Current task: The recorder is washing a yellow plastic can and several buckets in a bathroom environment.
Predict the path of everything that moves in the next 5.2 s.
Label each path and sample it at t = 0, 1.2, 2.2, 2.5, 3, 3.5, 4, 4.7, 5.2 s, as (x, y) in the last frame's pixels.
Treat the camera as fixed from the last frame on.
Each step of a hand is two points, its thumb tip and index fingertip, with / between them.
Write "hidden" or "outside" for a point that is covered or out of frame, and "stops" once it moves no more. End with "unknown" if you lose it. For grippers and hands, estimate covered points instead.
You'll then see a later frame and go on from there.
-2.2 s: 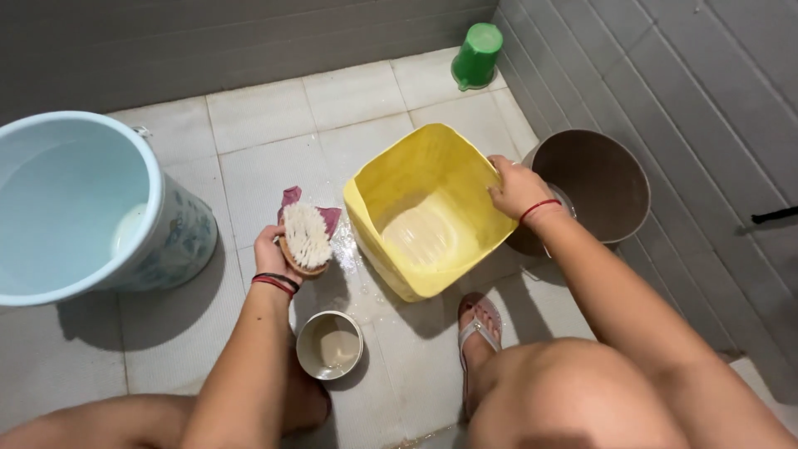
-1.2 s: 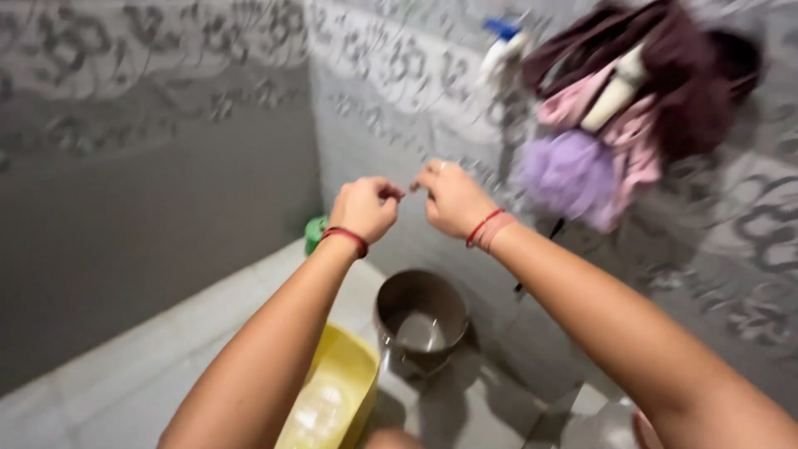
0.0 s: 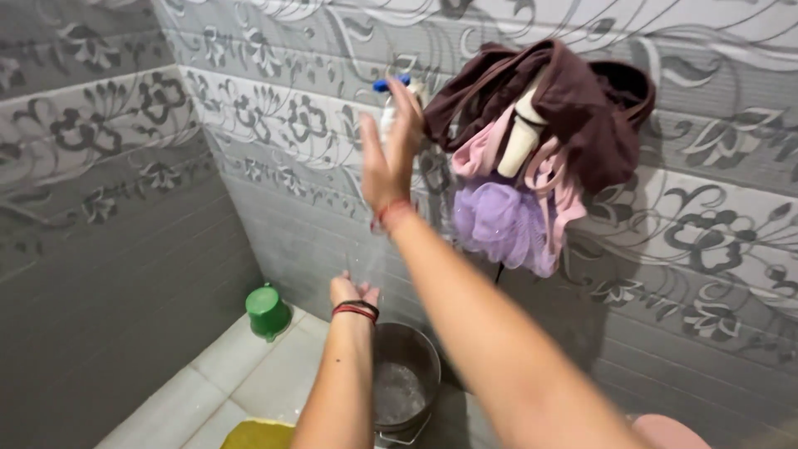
yellow plastic can: (259, 437) (259, 437) (259, 437) (259, 437) (259, 437) (362, 417) (371, 390) stops
brown bucket with wire handle: (399, 378) (399, 378) (393, 384) (381, 386) (268, 352) stops
left hand: (344, 273)/(347, 270) (339, 326)/(348, 325) (342, 385)/(342, 360) (326, 389)/(327, 360) (232, 423)/(224, 432) (324, 414)/(328, 407) (348, 327)/(359, 316) (335, 325)/(345, 323) (345, 339)/(352, 339)
right hand: (367, 116)/(390, 85) (384, 326)/(374, 321) (414, 365)/(419, 346) (420, 398)/(424, 370) (275, 424)/(291, 422) (409, 379)/(405, 370) (386, 314)/(369, 317) (374, 311)/(364, 314) (379, 326)/(365, 327)

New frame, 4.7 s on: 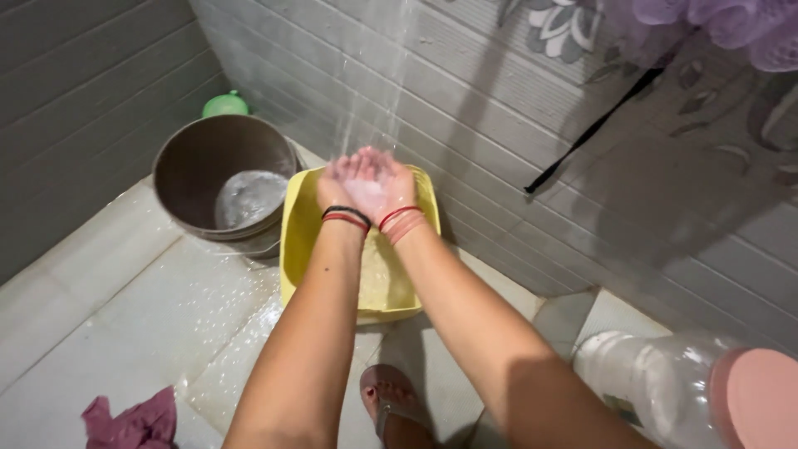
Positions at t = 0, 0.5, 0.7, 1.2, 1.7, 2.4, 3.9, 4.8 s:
yellow plastic can: (372, 244) (372, 244) (372, 244) (372, 244) (372, 244) (372, 244) (371, 255) (384, 265)
left hand: (330, 162)/(344, 161) (344, 181)/(353, 182) (344, 179)/(353, 178) (347, 187)/(357, 181) (349, 189)/(356, 188) (342, 183)/(356, 168) (272, 209)/(261, 208) (357, 217)/(334, 187)
right hand: (387, 150)/(373, 151) (391, 171)/(372, 169) (393, 172)/(374, 171) (390, 181)/(373, 176) (391, 182)/(375, 179) (395, 169)/(376, 167) (341, 304)/(346, 280) (456, 227)/(448, 230)

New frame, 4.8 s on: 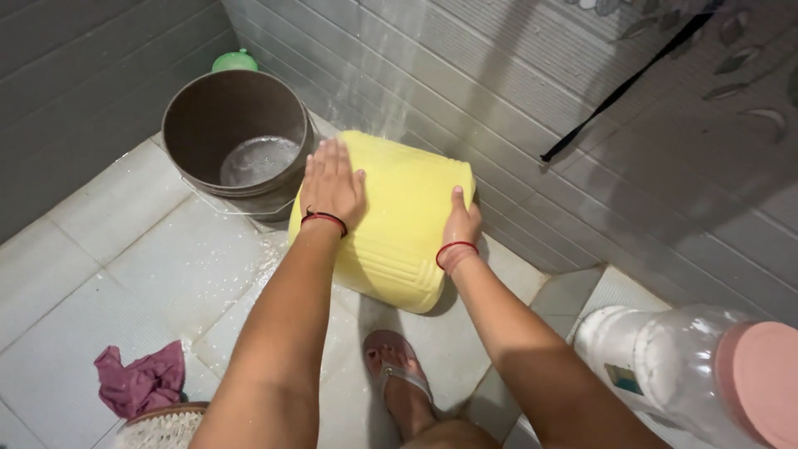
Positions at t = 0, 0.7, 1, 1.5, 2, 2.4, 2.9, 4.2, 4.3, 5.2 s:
yellow plastic can: (387, 222) (384, 224) (384, 224) (384, 224) (384, 224) (384, 224) (384, 224) (374, 232) (379, 231) (370, 236)
left hand: (361, 171)/(338, 140) outside outside outside outside outside/(340, 5) (337, 46)/(359, 59) (430, 229)/(414, 189) (427, 250)/(423, 203) (352, 182)/(329, 149)
right hand: (460, 187)/(452, 190) outside unknown

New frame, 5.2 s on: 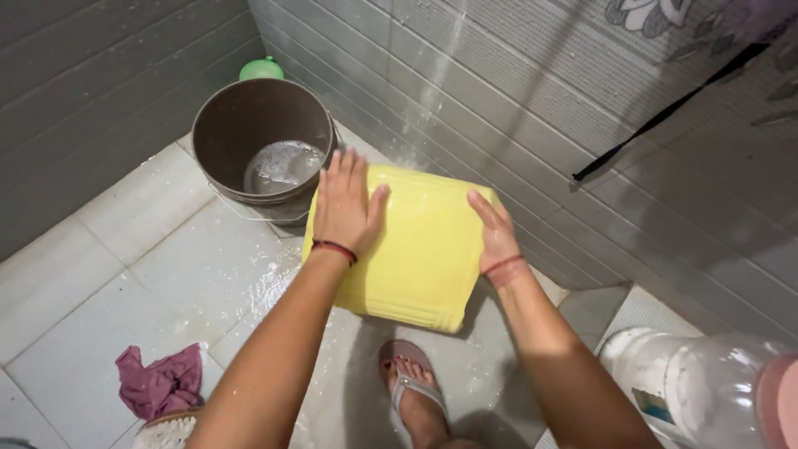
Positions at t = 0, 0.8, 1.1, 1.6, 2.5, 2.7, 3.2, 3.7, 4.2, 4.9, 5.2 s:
yellow plastic can: (403, 247) (408, 224) (406, 232) (404, 228) (401, 233) (403, 234) (397, 238) (396, 251) (394, 256) (394, 217) (394, 220)
left hand: (386, 191)/(363, 156) (386, 185)/(353, 154) (463, 226)/(459, 182) (454, 205)/(439, 165) (478, 223)/(474, 196) (478, 214)/(472, 180) (443, 203)/(411, 166) (369, 185)/(350, 185) (351, 190)/(341, 194) (412, 218)/(367, 178) (428, 195)/(389, 149)
right hand: (470, 195)/(456, 191) (462, 239)/(466, 200) (498, 209)/(477, 204) (491, 210)/(478, 213) (485, 209)/(474, 220) (485, 208)/(476, 214) (477, 210)/(470, 222) (474, 207)/(453, 222) (451, 201)/(441, 203) (456, 206)/(471, 194) (445, 212)/(461, 191)

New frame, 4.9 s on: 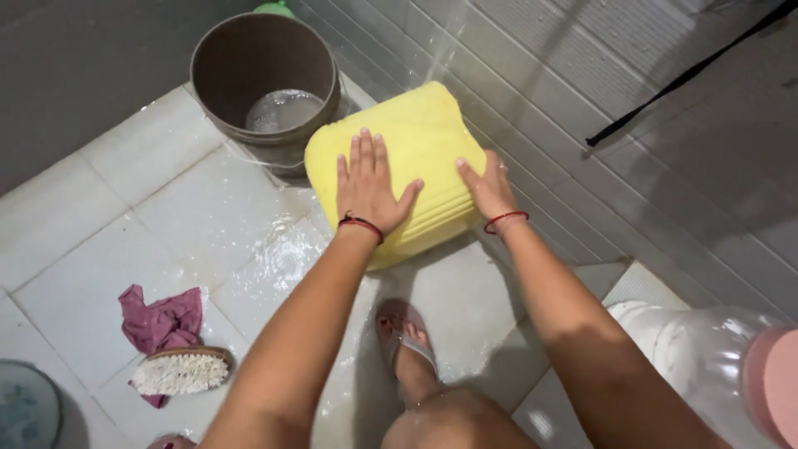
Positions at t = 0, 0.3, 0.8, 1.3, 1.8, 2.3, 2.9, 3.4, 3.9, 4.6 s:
yellow plastic can: (397, 175) (395, 178) (390, 178) (386, 183) (383, 186) (380, 186) (381, 197) (382, 201) (395, 212) (401, 195)
left hand: (416, 176)/(371, 131) (433, 153)/(396, 102) (444, 148)/(420, 94) (450, 145)/(434, 117) (446, 151)/(423, 116) (440, 152)/(426, 122) (440, 165)/(450, 131) (425, 142)/(370, 107) (444, 162)/(415, 125) (416, 198)/(395, 133)
right hand: (461, 169)/(477, 158) (449, 173)/(467, 154) (448, 178)/(464, 160) (447, 186)/(461, 166) (441, 189)/(457, 170) (439, 189)/(456, 170) (440, 195)/(452, 176) (446, 202)/(447, 182) (444, 125)/(438, 136) (454, 130)/(475, 132)

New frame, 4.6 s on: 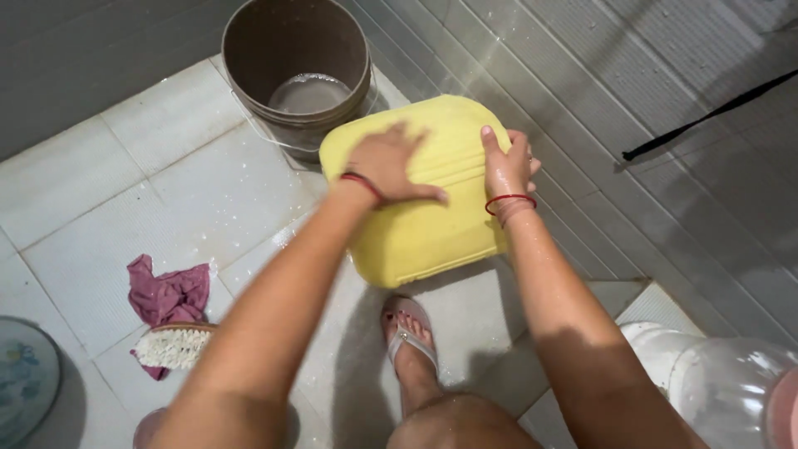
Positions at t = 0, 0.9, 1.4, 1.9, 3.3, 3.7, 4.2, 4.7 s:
yellow plastic can: (421, 191) (400, 180) (383, 173) (391, 174) (411, 236) (401, 227) (408, 229) (410, 232)
wooden scrub brush with white bristles: (175, 347) (175, 347) (198, 342) (233, 182) (348, 202) (326, 187) (341, 201) (390, 200)
left hand: (441, 195)/(424, 127) (194, 265)/(197, 250) (203, 361)/(225, 309) (259, 167)/(257, 139) (378, 203)/(378, 174) (362, 182)/(357, 157) (372, 207)/(376, 174) (412, 193)/(418, 174)
right hand: (485, 130)/(504, 134) (315, 188)/(326, 142) (256, 279)/(242, 285) (349, 147)/(354, 117) (455, 162)/(480, 180) (440, 147)/(473, 161) (454, 156)/(478, 178) (444, 154)/(468, 174)

